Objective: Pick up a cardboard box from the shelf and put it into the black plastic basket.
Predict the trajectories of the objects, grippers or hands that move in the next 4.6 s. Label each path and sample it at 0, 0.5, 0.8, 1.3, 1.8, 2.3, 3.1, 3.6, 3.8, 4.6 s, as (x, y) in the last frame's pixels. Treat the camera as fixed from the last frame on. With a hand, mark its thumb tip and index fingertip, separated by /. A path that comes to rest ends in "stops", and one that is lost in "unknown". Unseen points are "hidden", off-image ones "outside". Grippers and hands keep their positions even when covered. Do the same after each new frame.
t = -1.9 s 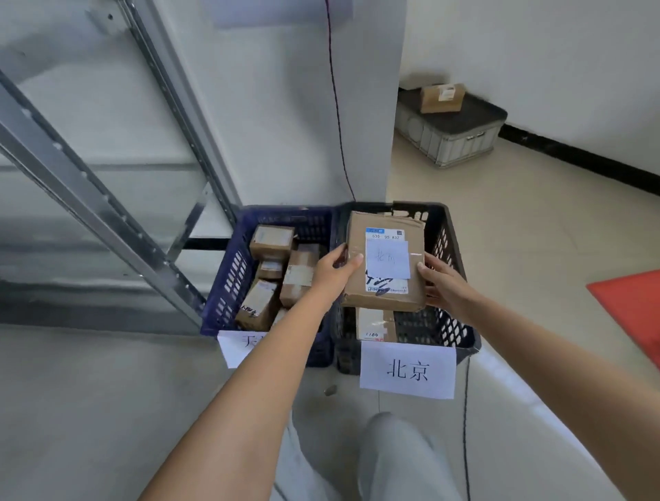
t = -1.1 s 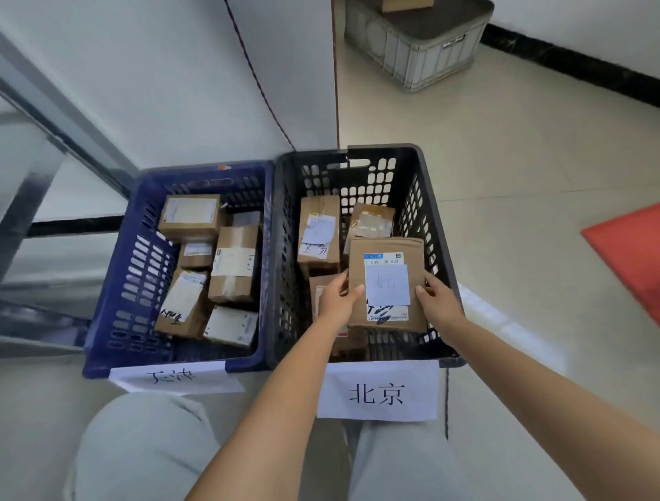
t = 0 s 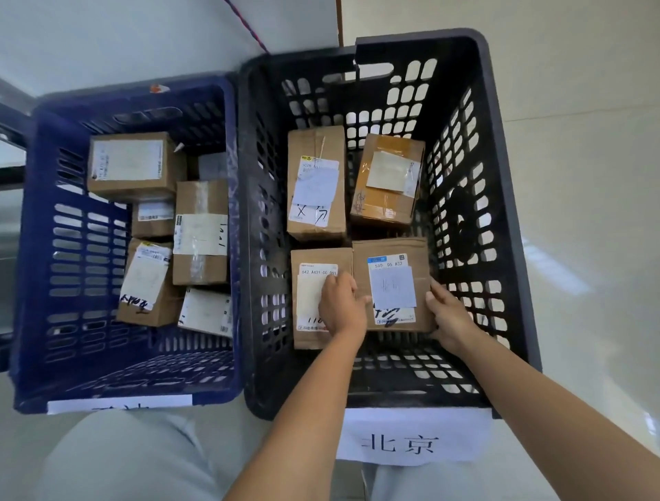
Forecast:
left hand: (368, 296)/(355, 291) (373, 295)/(353, 286) (369, 287)/(351, 285) (334, 273)/(297, 217) unknown
right hand: (426, 294)/(423, 275) (425, 300)/(424, 285) (416, 276)/(436, 264) (384, 255)/(420, 200) unknown

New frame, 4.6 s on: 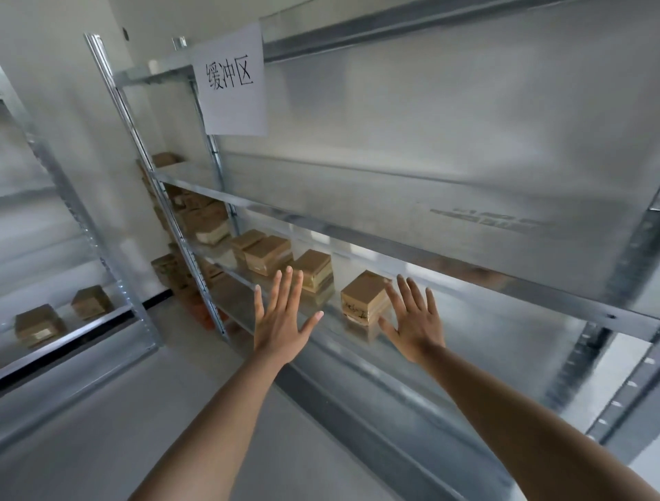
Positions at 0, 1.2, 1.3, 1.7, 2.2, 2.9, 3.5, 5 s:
oblong cardboard box with white label: (366, 295) (366, 295) (366, 295) (366, 295) (363, 293) (368, 288) (374, 295) (349, 288)
left hand: (320, 309)/(296, 272) (341, 278)/(335, 258) (344, 278)/(339, 258) (349, 290)/(345, 282) (344, 289)/(342, 287) (349, 288)/(353, 277) (358, 289)/(354, 292) (326, 284)/(330, 260)
right hand: (380, 312)/(388, 280) (361, 284)/(387, 276) (362, 285)/(387, 278) (367, 293)/(387, 296) (365, 298)/(374, 294) (356, 288)/(389, 290) (372, 306)/(385, 294) (340, 289)/(376, 290)

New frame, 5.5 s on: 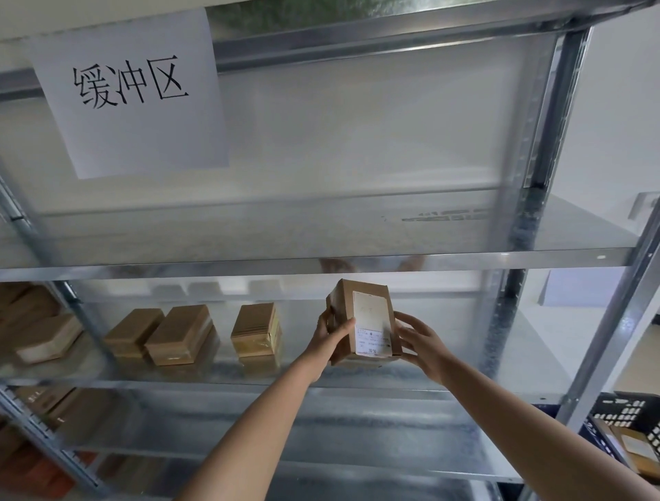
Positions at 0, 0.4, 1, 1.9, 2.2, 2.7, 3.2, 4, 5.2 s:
oblong cardboard box with white label: (363, 322) (375, 321) (428, 335) (514, 362) (582, 376) outside outside outside outside
left hand: (359, 318)/(342, 309) (361, 320)/(359, 310) (408, 327)/(407, 316) (485, 349)/(484, 333) (555, 363)/(556, 351) outside outside outside outside
right hand: (394, 326)/(390, 316) (398, 322)/(398, 312) (446, 343)/(453, 327) (535, 376)/(545, 361) (619, 397)/(631, 380) outside outside outside outside

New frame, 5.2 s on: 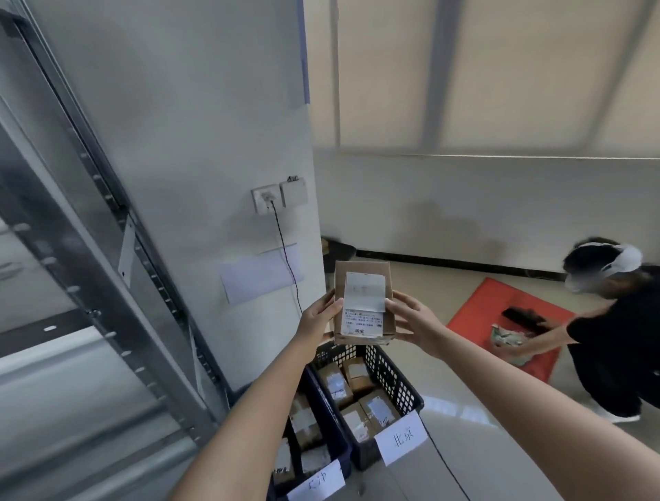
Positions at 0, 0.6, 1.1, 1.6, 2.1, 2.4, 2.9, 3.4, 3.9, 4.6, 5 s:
oblong cardboard box with white label: (363, 302) (366, 255) (364, 253) (434, 266) (454, 260) (411, 266) (414, 278) (457, 292) (404, 343) (373, 401) (364, 405)
left hand: (342, 302)/(337, 290) (349, 260)/(343, 254) (336, 265)/(329, 261) (379, 287)/(366, 283) (382, 280)/(370, 276) (359, 285)/(352, 281) (362, 301)/(351, 299) (399, 316)/(386, 315) (369, 356)/(358, 351) (360, 406)/(353, 402) (353, 412)/(349, 409)
right hand: (383, 306)/(386, 294) (384, 260)/(386, 253) (369, 261)/(368, 256) (408, 278)/(398, 275) (411, 272)/(399, 268) (387, 275)/(380, 271) (388, 289)/(379, 288) (419, 301)/(404, 302) (387, 342)/(378, 340) (376, 398)/(372, 393) (372, 405)/(369, 401)

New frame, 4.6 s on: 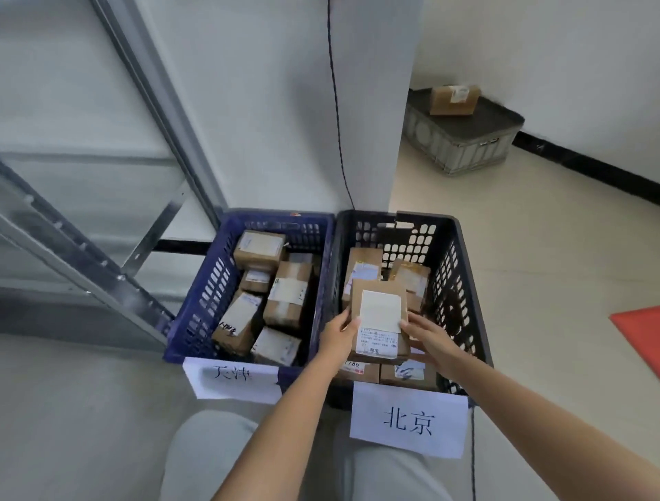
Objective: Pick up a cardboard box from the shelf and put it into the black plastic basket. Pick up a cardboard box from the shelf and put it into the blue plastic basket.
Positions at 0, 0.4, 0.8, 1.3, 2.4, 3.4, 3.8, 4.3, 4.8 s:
oblong cardboard box with white label: (378, 321) (375, 324) (368, 334) (368, 331) (377, 322) (377, 322) hidden hidden hidden
left hand: (358, 318)/(353, 306) (354, 324)/(354, 317) (347, 335)/(347, 325) (348, 334)/(346, 324) (340, 217)/(311, 181) unknown
right hand: (399, 325)/(400, 314) (391, 333)/(394, 327) (383, 344)/(386, 336) (383, 342)/(386, 332) (357, 222)/(373, 188) unknown

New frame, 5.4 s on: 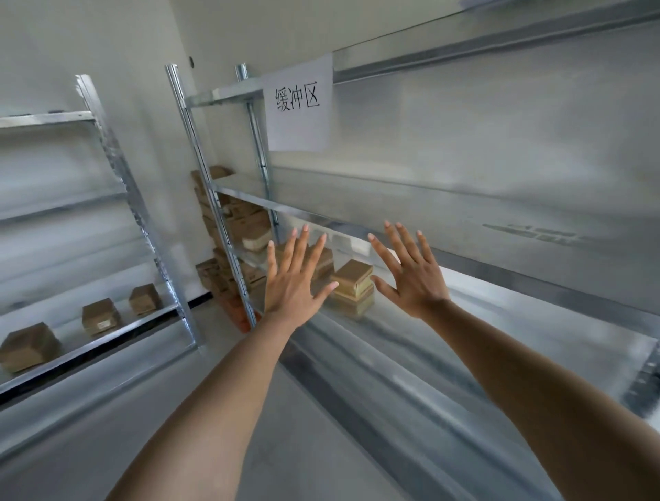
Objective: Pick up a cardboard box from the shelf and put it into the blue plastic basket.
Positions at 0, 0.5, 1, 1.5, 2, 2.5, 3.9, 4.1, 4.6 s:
left hand: (336, 279)/(319, 234) (304, 261)/(296, 225) (282, 273)/(280, 243) (310, 265)/(307, 242) (323, 260)/(318, 246) (325, 260)/(319, 245) (341, 271)/(343, 276) (339, 269)/(341, 273) (333, 260)/(338, 254)
right hand: (374, 276)/(375, 236) (344, 266)/(353, 235) (320, 296)/(330, 270) (339, 279)/(353, 260) (349, 271)/(368, 257) (347, 268)/(367, 257) (354, 278)/(362, 277) (352, 278)/(361, 276) (344, 263)/(354, 269)

